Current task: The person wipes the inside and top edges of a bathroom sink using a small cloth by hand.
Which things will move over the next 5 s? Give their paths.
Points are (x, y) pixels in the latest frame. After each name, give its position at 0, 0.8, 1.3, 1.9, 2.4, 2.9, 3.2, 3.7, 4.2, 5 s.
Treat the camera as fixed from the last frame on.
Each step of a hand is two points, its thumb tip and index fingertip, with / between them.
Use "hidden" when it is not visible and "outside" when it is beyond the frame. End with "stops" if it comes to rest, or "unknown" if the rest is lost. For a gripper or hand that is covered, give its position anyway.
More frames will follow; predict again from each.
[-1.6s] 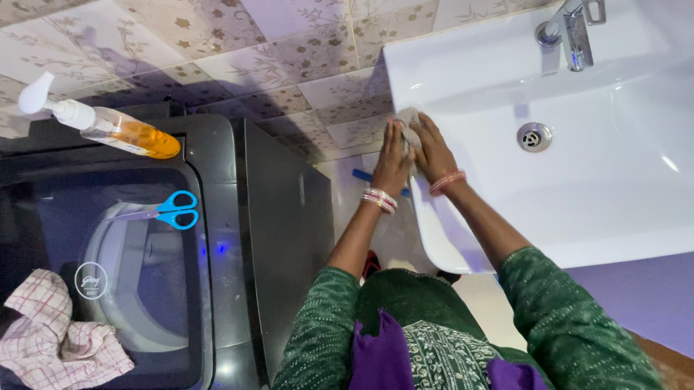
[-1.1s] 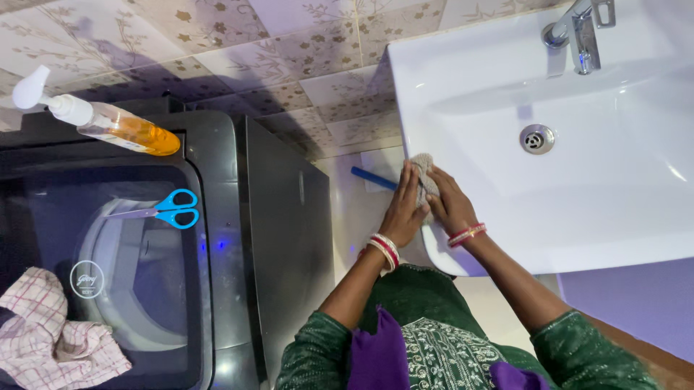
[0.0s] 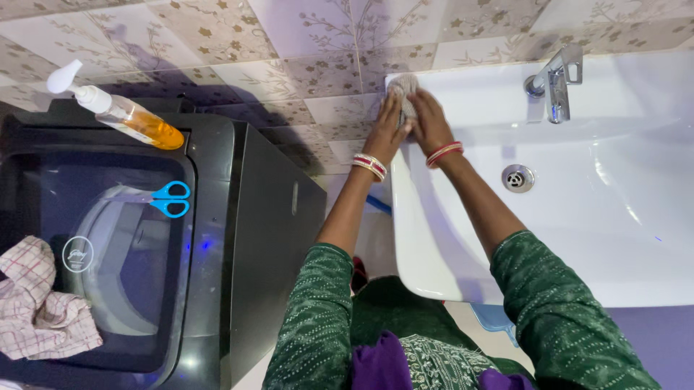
small grey cleaning cloth: (404, 97) (396, 125) (395, 170) (399, 168) (398, 138) (406, 130) (405, 156) (457, 93) (434, 125) (514, 110)
left hand: (413, 132)/(404, 97) (402, 155)/(385, 126) (398, 191)/(382, 160) (404, 190)/(388, 159) (412, 169)/(391, 133) (419, 153)/(399, 120) (413, 183)/(395, 149) (478, 115)/(455, 83) (449, 153)/(434, 119) (525, 136)/(516, 106)
right hand: (412, 120)/(411, 93) (402, 146)/(398, 120) (400, 186)/(395, 160) (403, 186)/(401, 157) (402, 162)/(401, 135) (412, 150)/(408, 126) (407, 175)/(405, 149) (462, 113)/(464, 90) (438, 149)/(440, 125) (513, 133)/(525, 111)

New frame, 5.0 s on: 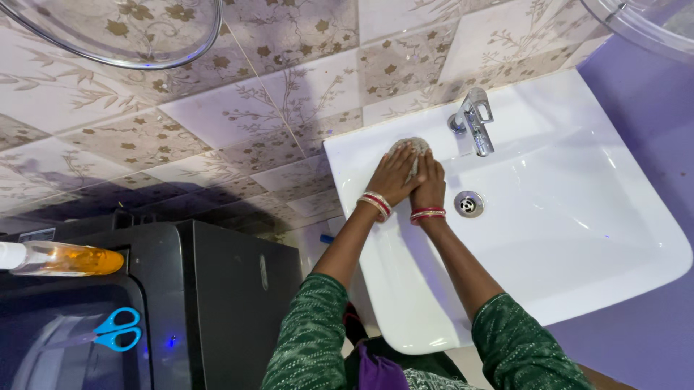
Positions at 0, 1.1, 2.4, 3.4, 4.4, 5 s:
small grey cleaning cloth: (412, 155) (367, 194) (358, 204) (481, 173) (440, 168) (451, 179)
left hand: (425, 178)/(414, 150) (385, 226)/(363, 187) (368, 239)/(344, 199) (476, 204)/(470, 176) (443, 203)/(438, 173) (434, 193)/(451, 169)
right hand: (417, 175)/(423, 154) (368, 208)/(373, 186) (354, 214)/(349, 196) (488, 186)/(497, 168) (451, 175)/(471, 159) (462, 169)/(477, 156)

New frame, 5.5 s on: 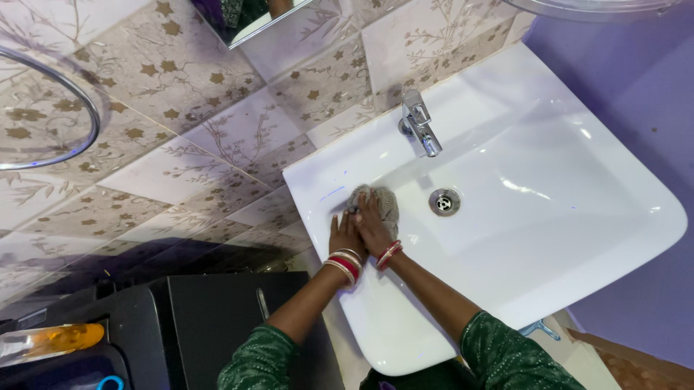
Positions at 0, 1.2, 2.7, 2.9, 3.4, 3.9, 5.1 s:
small grey cleaning cloth: (375, 208) (457, 167) (373, 245) (429, 277) (429, 280) (492, 228) (530, 180)
left hand: (369, 244)/(361, 213) (439, 197)/(438, 170) (375, 279)/(358, 246) (420, 316)/(403, 277) (433, 328)/(408, 284) (485, 275)/(460, 230) (541, 234)/(503, 191)
right hand: (360, 214)/(368, 192) (447, 168)/(460, 159) (366, 260)/(361, 234) (422, 296)/(407, 269) (420, 309)/(412, 276) (479, 246)/(473, 215) (520, 201)/(510, 170)

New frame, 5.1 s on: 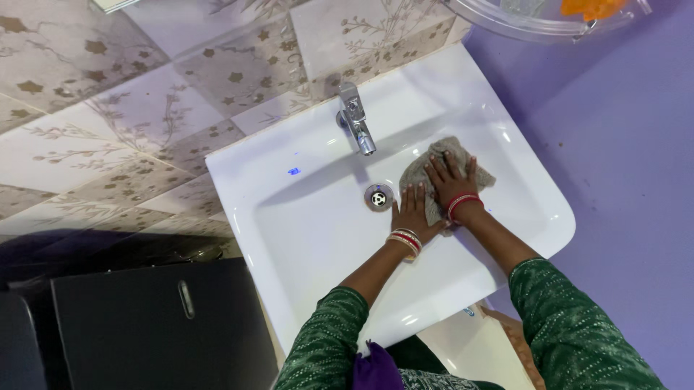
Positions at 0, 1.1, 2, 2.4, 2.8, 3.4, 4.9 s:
small grey cleaning cloth: (442, 175) (457, 152) (449, 162) (418, 188) (444, 200) (488, 202) (463, 153)
left hand: (448, 225)/(420, 185) (461, 203)/(434, 160) (452, 204)/(428, 166) (428, 224)/(402, 186) (440, 234)/(422, 193) (476, 242)/(468, 203) (450, 185)/(435, 152)
right hand: (434, 195)/(426, 166) (451, 166)/(446, 137) (449, 174)/(444, 142) (422, 205)/(415, 176) (438, 211)/(437, 181) (479, 211)/(484, 185) (459, 156)/(459, 124)

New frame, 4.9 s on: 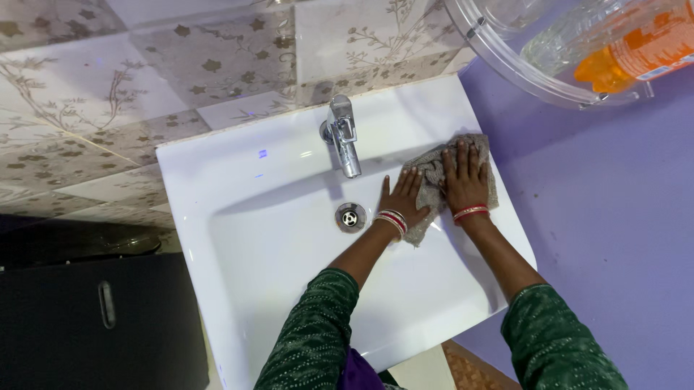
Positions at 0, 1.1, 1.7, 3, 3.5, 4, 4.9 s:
small grey cleaning cloth: (447, 179) (463, 219) (433, 242) (440, 186) (433, 226) (475, 214) (407, 266)
left hand: (429, 209)/(420, 172) (449, 234)/(444, 206) (424, 266)/(419, 234) (422, 222)/(416, 190) (416, 251)/(418, 221) (452, 245)/(451, 214) (396, 297)/(390, 263)
right hand: (442, 181)/(448, 150) (457, 217)/(464, 188) (440, 244)/(439, 215) (435, 193)/(437, 166) (436, 224)/(433, 197) (469, 218)/(480, 188) (411, 275)/(401, 244)

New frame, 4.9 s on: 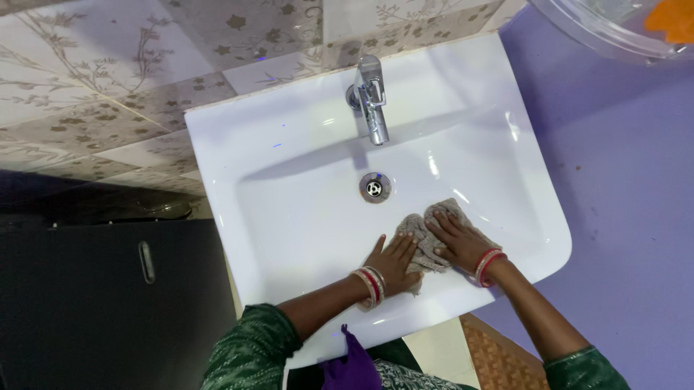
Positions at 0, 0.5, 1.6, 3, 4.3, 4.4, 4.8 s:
small grey cleaning cloth: (432, 241) (401, 195) (446, 221) (394, 259) (434, 240) (397, 235) (289, 219)
left hand: (418, 271)/(414, 237) (390, 221)/(386, 191) (445, 254)/(435, 211) (388, 297)/(388, 253) (428, 273)/(426, 233) (395, 268)/(389, 227) (301, 260)/(282, 214)
right hand: (435, 250)/(426, 218) (404, 189)/(406, 161) (444, 230)/(443, 198) (405, 267)/(405, 243) (436, 241)/(445, 216) (397, 235)/(406, 208) (292, 235)/(294, 198)

